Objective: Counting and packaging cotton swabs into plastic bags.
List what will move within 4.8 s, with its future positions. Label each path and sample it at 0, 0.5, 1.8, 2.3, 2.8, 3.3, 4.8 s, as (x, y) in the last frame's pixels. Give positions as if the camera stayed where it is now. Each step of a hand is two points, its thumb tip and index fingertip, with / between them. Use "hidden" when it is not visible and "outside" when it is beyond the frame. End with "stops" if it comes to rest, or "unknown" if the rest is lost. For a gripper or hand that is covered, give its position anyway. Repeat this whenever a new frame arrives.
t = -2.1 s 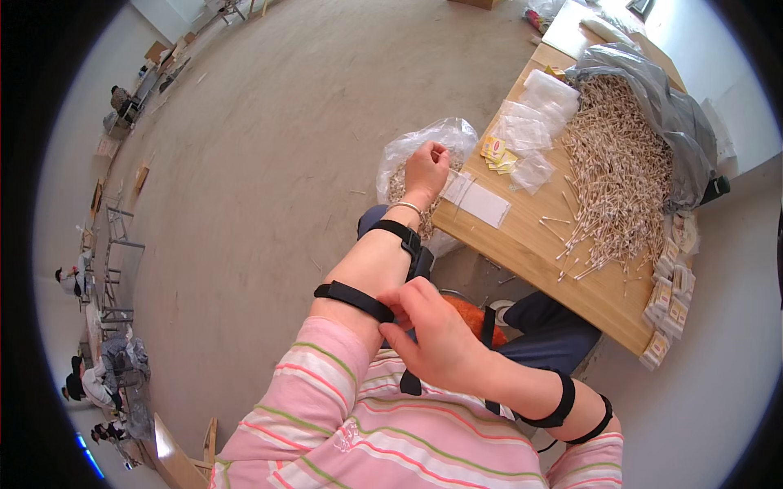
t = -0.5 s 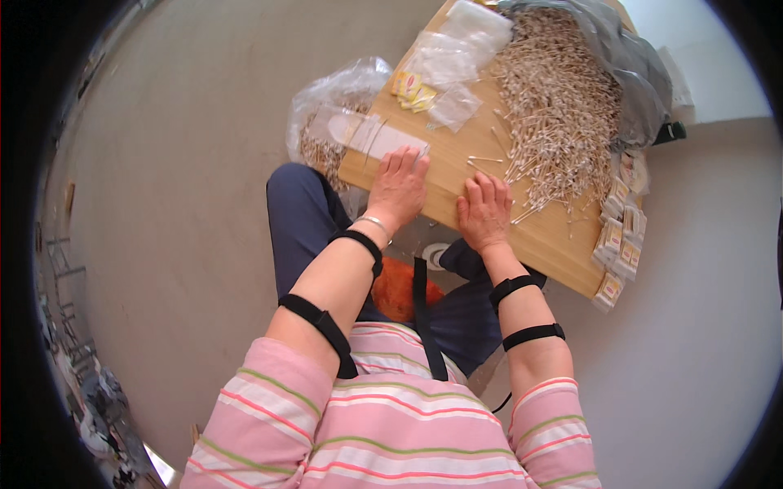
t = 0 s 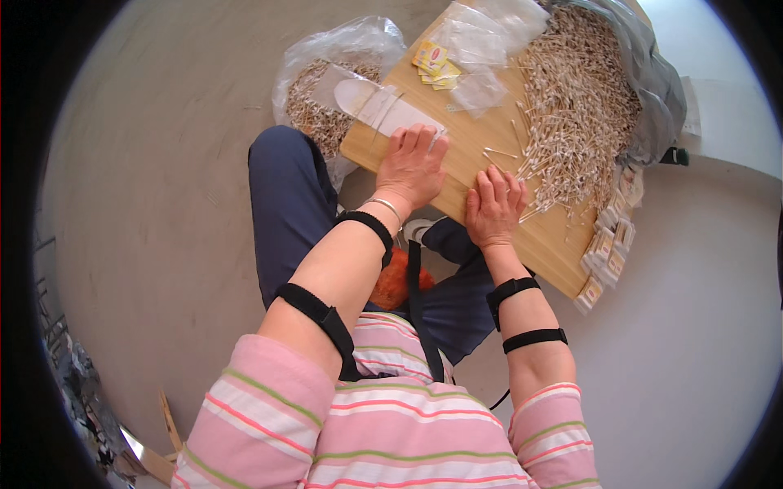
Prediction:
left hand: (436, 168)/(443, 141) (417, 200)/(427, 190) (457, 282)/(444, 278) (391, 312)/(385, 308) (384, 267)/(383, 265) (446, 284)/(444, 281) (441, 288)/(432, 288)
right hand: (471, 191)/(480, 174) (375, 222)/(385, 218) (376, 246)/(374, 243) (314, 272)/(313, 270) (341, 237)/(344, 238) (440, 201)/(439, 200) (376, 241)/(376, 234)

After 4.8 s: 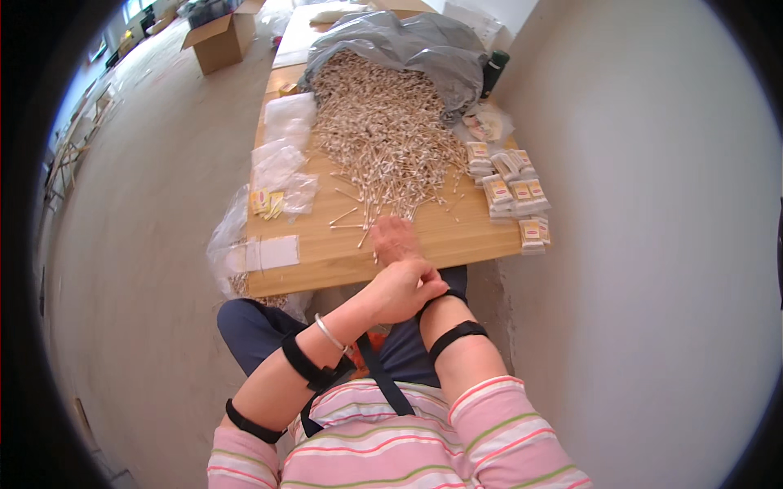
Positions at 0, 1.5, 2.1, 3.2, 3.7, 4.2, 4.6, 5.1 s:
left hand: (443, 288)/(434, 288) (467, 288)/(466, 277) (463, 294)/(458, 288) (400, 260)/(389, 213) (380, 236)/(376, 208) (382, 234)/(376, 208) (388, 233)/(382, 209) (387, 230)/(384, 209)
right hand: (378, 241)/(378, 234) (415, 233)/(416, 225) (462, 220)/(468, 214) (433, 190)/(461, 185) (447, 156)/(460, 154) (402, 142)/(413, 129) (376, 140)/(381, 119) (350, 150)/(351, 133)

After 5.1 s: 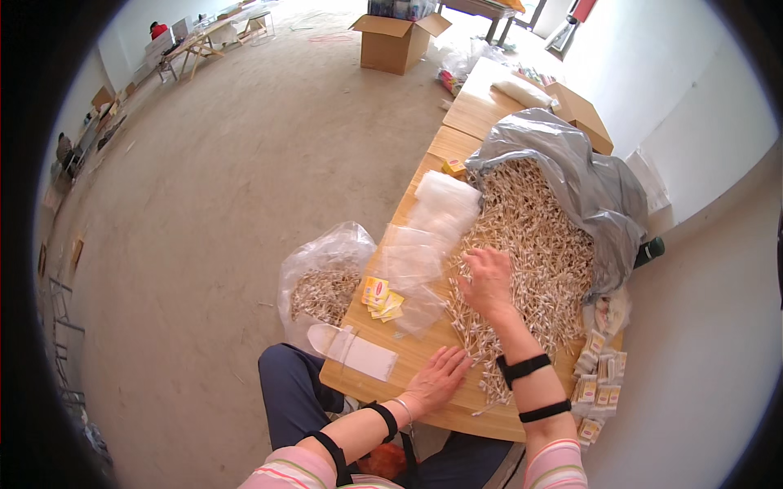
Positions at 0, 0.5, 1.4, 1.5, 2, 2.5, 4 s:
small stack of clear plastic bags: (431, 225) (431, 225) (431, 225) (431, 225) (430, 234) (424, 247) (407, 270)
right hand: (457, 283)/(464, 261) (424, 281)/(424, 256) (421, 279)/(421, 236) (418, 281)/(422, 236) (423, 270)/(441, 222) (432, 262)/(441, 247) (412, 294)/(425, 259)

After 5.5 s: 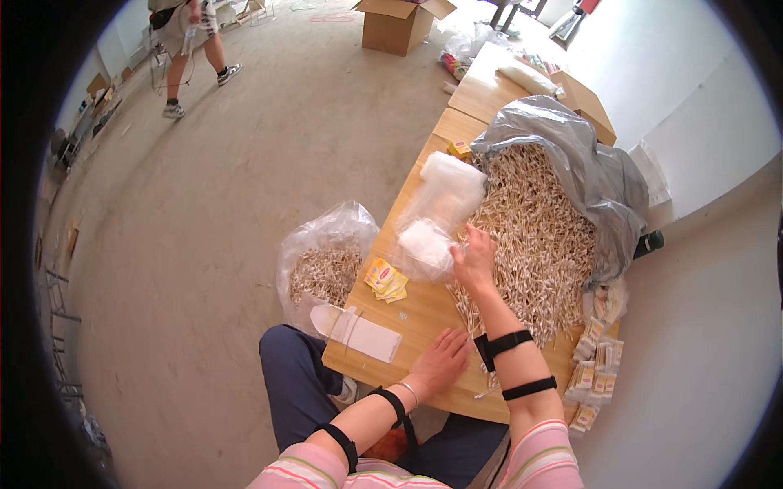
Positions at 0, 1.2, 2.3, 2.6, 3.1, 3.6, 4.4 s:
single clear plastic bag: (440, 262) (477, 235) (463, 258) (476, 255) (433, 257) (420, 246) (426, 250)
left hand: (467, 362)/(471, 342) (465, 361)/(469, 342) (465, 362)/(470, 342) (466, 361)/(470, 342) (467, 363)/(470, 343) (466, 361)/(469, 342) (431, 344)/(430, 322)
right hand: (453, 247)/(463, 231) (497, 236)/(495, 236) (473, 260)/(471, 249) (498, 254)/(498, 254) (451, 251)/(450, 241) (432, 266)/(444, 225) (498, 317)/(501, 300)

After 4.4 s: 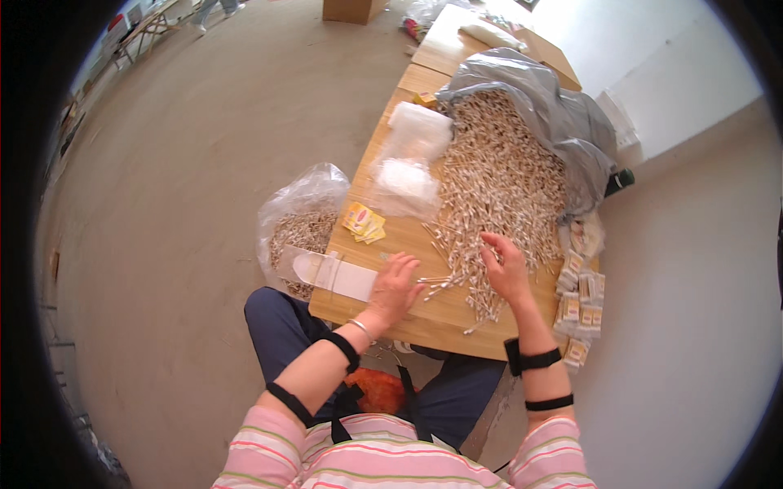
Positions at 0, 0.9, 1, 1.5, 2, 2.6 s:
left hand: (419, 285)/(416, 263) (422, 279)/(428, 263) (423, 282)/(427, 264) (426, 286)/(431, 270) (433, 290)/(434, 272) (430, 281)/(432, 266)
right hand: (482, 252)/(484, 236) (488, 289)/(496, 279) (483, 293)/(497, 283) (471, 268)/(482, 258) (470, 252)/(481, 233) (481, 284)/(483, 281)

